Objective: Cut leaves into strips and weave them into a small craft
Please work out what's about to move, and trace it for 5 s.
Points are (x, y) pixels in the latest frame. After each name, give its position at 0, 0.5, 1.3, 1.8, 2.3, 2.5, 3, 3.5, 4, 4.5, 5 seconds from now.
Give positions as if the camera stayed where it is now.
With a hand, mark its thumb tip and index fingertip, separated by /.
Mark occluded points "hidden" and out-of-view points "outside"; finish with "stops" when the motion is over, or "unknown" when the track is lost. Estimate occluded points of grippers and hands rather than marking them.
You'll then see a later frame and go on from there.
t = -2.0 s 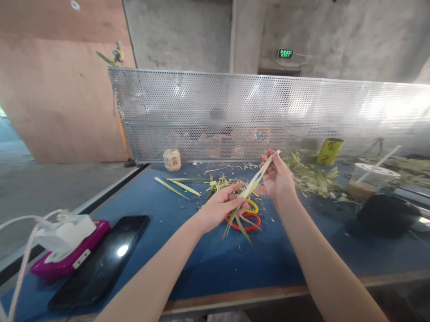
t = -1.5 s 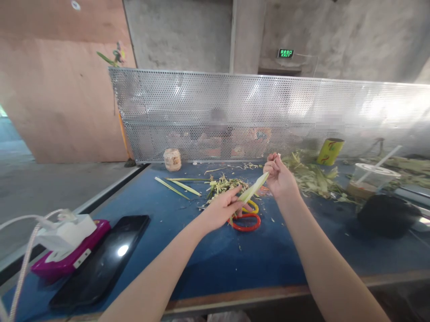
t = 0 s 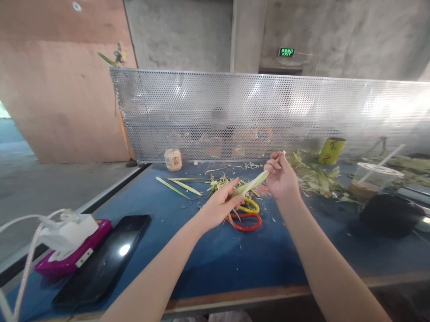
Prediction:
bunch of long pale green leaf strips: (250, 186) (250, 186) (246, 195) (247, 198) (251, 212) (252, 212) (235, 207) hidden hidden hidden hidden
left hand: (242, 196)/(239, 178) (238, 197)/(240, 179) (230, 205)/(234, 185) (228, 209)/(236, 184) (235, 228)/(245, 198) (235, 227)/(245, 198) (221, 209)/(225, 178) (210, 197)/(201, 175) (206, 190)/(199, 170) (201, 202)/(206, 175) (194, 195)/(195, 173)
right hand: (281, 153)/(282, 155) (281, 155)/(280, 159) (271, 173)/(275, 173) (270, 174)/(278, 176) (262, 176)/(260, 177) (251, 177)/(249, 178) (229, 201)/(219, 199) (233, 190)/(230, 197) stops

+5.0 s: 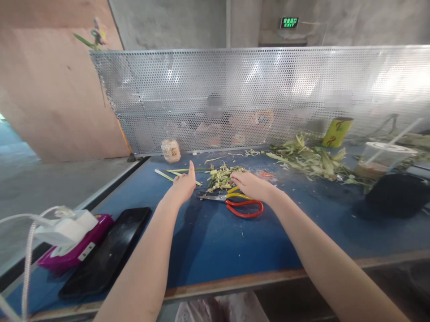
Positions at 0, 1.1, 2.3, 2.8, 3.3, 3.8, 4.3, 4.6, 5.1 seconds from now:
bunch of long pale green leaf strips: hidden hidden (233, 173) (225, 188) (232, 187) (250, 170) (247, 169) (247, 168) (253, 165)
left hand: (193, 186)/(192, 163) (182, 161)/(153, 145) (211, 168)/(195, 142) (216, 172)/(201, 146) (174, 151)/(153, 141) (126, 169)/(115, 168) (219, 181)/(199, 156) (224, 181)/(209, 159) (181, 178)/(173, 160)
right hand: (234, 179)/(232, 186) (234, 181)/(233, 188) (227, 174)/(222, 177) (208, 196)/(224, 197) (225, 191)/(221, 192) (246, 173)/(243, 173) (240, 172)/(237, 172) (240, 171)/(238, 173) (248, 169)/(248, 170)

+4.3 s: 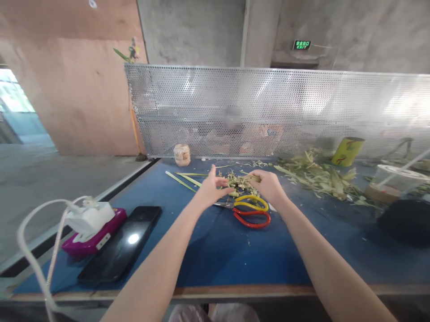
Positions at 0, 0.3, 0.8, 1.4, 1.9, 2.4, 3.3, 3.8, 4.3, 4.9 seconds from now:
bunch of long pale green leaf strips: (257, 179) (257, 178) (263, 176) (257, 179) (257, 178) (264, 176) (269, 177) (271, 180) (276, 193) (284, 212)
left hand: (230, 187)/(211, 162) (235, 188)/(221, 166) (193, 181)/(187, 164) (232, 183)/(221, 158) (224, 171)/(217, 161) (185, 159)/(199, 147) (102, 158)/(115, 133) (177, 150)/(179, 140) (174, 149)/(172, 142) (174, 151)/(171, 143)
right hand: (250, 181)/(247, 181) (250, 180)/(248, 182) (258, 179)/(257, 180) (245, 179)/(252, 185) (246, 179)/(253, 187) (253, 173)/(260, 183) (261, 174)/(261, 180) (259, 168)/(254, 172) (235, 187)/(232, 186) (265, 167)/(257, 176)

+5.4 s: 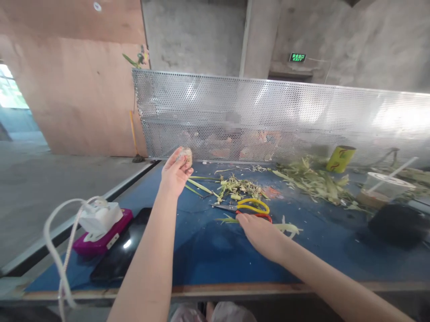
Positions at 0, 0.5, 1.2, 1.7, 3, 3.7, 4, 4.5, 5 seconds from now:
bunch of long pale green leaf strips: (265, 226) (238, 232) (250, 236) stops
scissors with red and yellow handles: (245, 209) (245, 209) (245, 211) (248, 196) (253, 189) (257, 198) (253, 204) (250, 206) (246, 200)
left hand: (185, 156)/(181, 148) (185, 156)/(181, 148) (213, 187)/(213, 176) (209, 181)/(206, 170) (218, 185)/(209, 171) (215, 174)/(204, 156) (216, 175)/(202, 153) stops
right hand: (250, 228)/(238, 224) (239, 225)/(238, 225) (260, 215)/(251, 208) (259, 199)/(254, 194) (246, 187)/(244, 189) (254, 185)/(253, 210) (248, 186)/(250, 217) (244, 186)/(244, 222) (244, 181)/(238, 210)

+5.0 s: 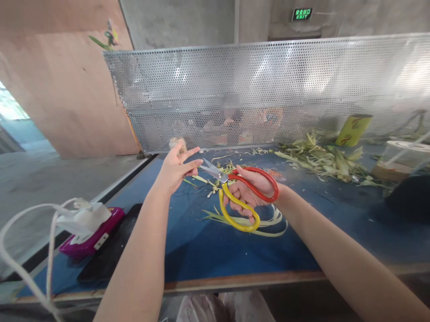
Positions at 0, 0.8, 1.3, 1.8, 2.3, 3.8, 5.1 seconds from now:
left hand: (200, 163)/(185, 137) (193, 157)/(188, 140) (195, 159)/(188, 141) (195, 160)/(188, 140) (198, 161)/(193, 144) (200, 164)/(196, 151) (209, 169)/(200, 152)
right hand: (235, 167)/(228, 200) (236, 168)/(233, 206) (235, 170)/(235, 214) (235, 168)/(233, 206) (242, 158)/(229, 193) (235, 167)/(226, 205) (240, 158)/(220, 188)

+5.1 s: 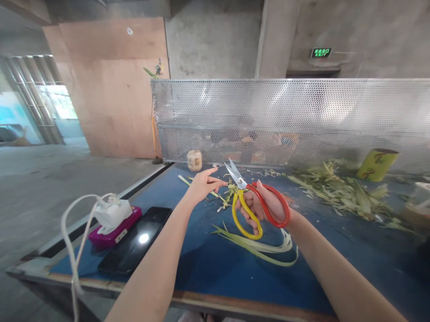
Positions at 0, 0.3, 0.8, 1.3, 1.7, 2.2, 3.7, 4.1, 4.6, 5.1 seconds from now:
scissors with red and yellow handles: (253, 199) (252, 200) (252, 194) (251, 194) (250, 194) (262, 187) (247, 202) (246, 203) (247, 202) (249, 197)
left hand: (225, 183)/(218, 167) (223, 178)/(221, 167) (220, 174)/(226, 172) (225, 178)/(231, 181) (231, 183)/(233, 195) (222, 173)/(230, 173) (214, 166)/(222, 162) (207, 164)/(218, 166) (199, 164)/(215, 164) (207, 167)/(223, 169)
right hand: (256, 178)/(234, 204) (254, 180)/(232, 204) (257, 176)/(236, 200) (259, 176)/(237, 200) (260, 176)/(234, 197) (278, 169)/(250, 192) (258, 179)/(232, 206) (257, 180)/(232, 208) (259, 179)/(231, 206) (264, 177)/(233, 198)

